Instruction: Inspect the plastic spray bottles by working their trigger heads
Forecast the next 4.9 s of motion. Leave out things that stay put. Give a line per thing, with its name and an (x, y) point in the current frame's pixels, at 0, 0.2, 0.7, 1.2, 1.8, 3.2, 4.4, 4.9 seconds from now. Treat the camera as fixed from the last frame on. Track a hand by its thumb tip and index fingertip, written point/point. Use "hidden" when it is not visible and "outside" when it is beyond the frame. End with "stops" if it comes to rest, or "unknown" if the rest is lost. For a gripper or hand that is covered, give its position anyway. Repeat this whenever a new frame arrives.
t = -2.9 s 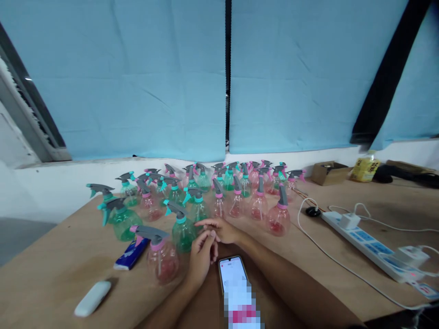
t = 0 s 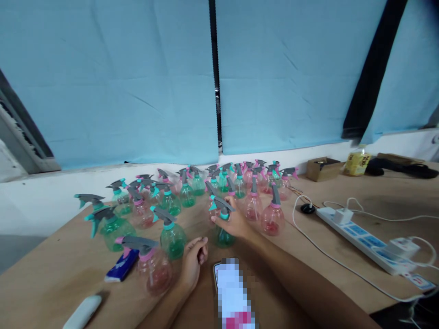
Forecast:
green spray bottle: (224, 228) (224, 230) (225, 229) (224, 230) (222, 229) (211, 224) (191, 215) (191, 215)
left hand: (207, 239)/(203, 255) (206, 238)/(203, 253) (208, 238)/(205, 251) (209, 238)/(206, 252) (209, 238)/(207, 252) (216, 238)/(220, 241) (208, 235)/(197, 222) (207, 235)/(202, 223)
right hand: (216, 218)/(220, 204) (215, 214)/(213, 206) (218, 215)/(212, 214) (217, 216)/(209, 213) (215, 215)/(207, 213) (209, 219)/(209, 220) (216, 214)/(209, 202) (215, 210)/(210, 201)

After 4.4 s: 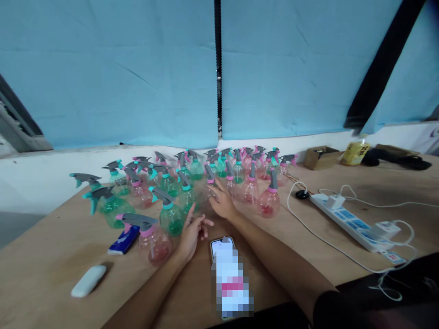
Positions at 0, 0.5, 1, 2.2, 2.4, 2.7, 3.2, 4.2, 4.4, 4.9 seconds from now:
pink spray bottle: (212, 191) (212, 191) (218, 201) (217, 206) (217, 205) (219, 205) (220, 206) (220, 205) (219, 207) (216, 205)
left hand: (205, 215)/(194, 204) (204, 215)/(199, 205) (204, 215)/(204, 210) (204, 215)/(203, 209) (205, 215)/(204, 209) (206, 216)/(204, 210) (211, 217)/(214, 219) stops
right hand: (212, 198)/(206, 186) (212, 193)/(207, 185) (209, 190)/(213, 181) (209, 196)/(201, 186) (208, 197)/(200, 188) (212, 195)/(208, 193) (212, 194)/(205, 190) (212, 197)/(206, 193) (212, 198)/(206, 196) (209, 196)/(203, 189)

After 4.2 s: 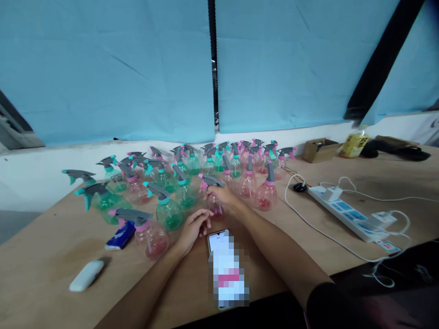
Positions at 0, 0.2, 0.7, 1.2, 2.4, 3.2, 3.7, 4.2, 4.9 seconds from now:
pink spray bottle: (216, 200) (215, 202) (212, 200) (206, 193) (202, 187) stops
pink spray bottle: (228, 180) (228, 180) (228, 180) (228, 180) (227, 181) (226, 199) (228, 206) (226, 207) (226, 208)
left hand: (209, 214)/(213, 216) (208, 214)/(212, 217) (207, 213)/(212, 215) (206, 212)/(207, 206) (205, 210)/(205, 200) (204, 211)/(205, 200) (208, 213)/(211, 211) stops
right hand: (209, 192)/(203, 188) (208, 193)/(202, 191) (206, 191)/(200, 184) (202, 190)/(205, 178) (224, 184)/(234, 170) (220, 188)/(224, 175) (221, 194)/(217, 191) (219, 197)/(214, 196) (219, 197)/(213, 197)

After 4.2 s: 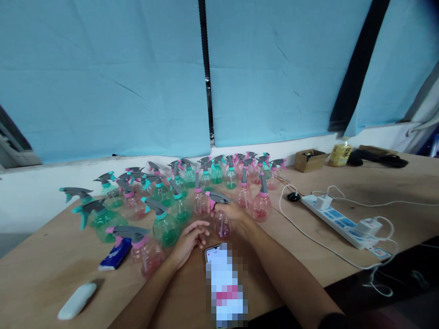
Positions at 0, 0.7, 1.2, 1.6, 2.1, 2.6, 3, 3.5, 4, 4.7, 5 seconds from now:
pink spray bottle: (222, 219) (223, 221) (222, 220) (221, 216) (219, 204) (218, 195) (216, 191) stops
pink spray bottle: (244, 195) (244, 195) (244, 195) (244, 195) (244, 195) (244, 195) (244, 195) (243, 194) (236, 200) (221, 218) (221, 219)
right hand: (216, 209)/(211, 209) (215, 210)/(210, 210) (215, 209)/(211, 211) (213, 203)/(210, 200) (219, 204)/(223, 187) (218, 201)/(223, 186) (222, 201)/(227, 182) (236, 191)/(249, 175) (230, 192)/(238, 179) (214, 208)/(209, 205) (215, 208)/(210, 207)

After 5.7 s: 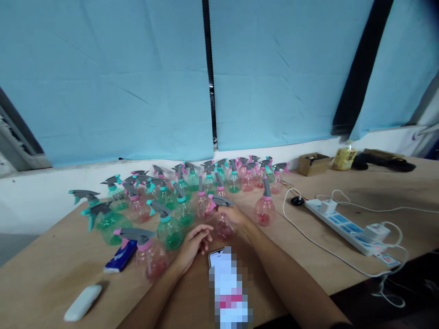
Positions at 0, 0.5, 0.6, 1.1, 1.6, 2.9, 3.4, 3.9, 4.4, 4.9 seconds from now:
pink spray bottle: (225, 222) (226, 222) (226, 222) (224, 222) hidden (241, 197) stops
pink spray bottle: (265, 209) (265, 209) (265, 209) (265, 209) (265, 209) (265, 209) (261, 208) (231, 222) (230, 225) (229, 226)

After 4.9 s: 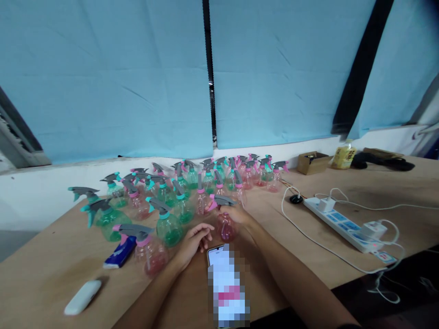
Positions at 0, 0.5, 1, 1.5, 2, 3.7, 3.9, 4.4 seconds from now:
pink spray bottle: (228, 223) (228, 223) (228, 223) (228, 223) (249, 208) (257, 203) stops
pink spray bottle: (151, 253) (151, 253) (151, 253) (151, 253) (151, 253) (163, 237) (193, 216) (216, 216)
right hand: (219, 210)/(212, 208) (219, 212)/(213, 210) (220, 211)/(215, 210) (220, 210)/(218, 211) (246, 196)/(244, 187) (169, 214)/(167, 209) (204, 188)/(201, 189) (206, 202)/(207, 198)

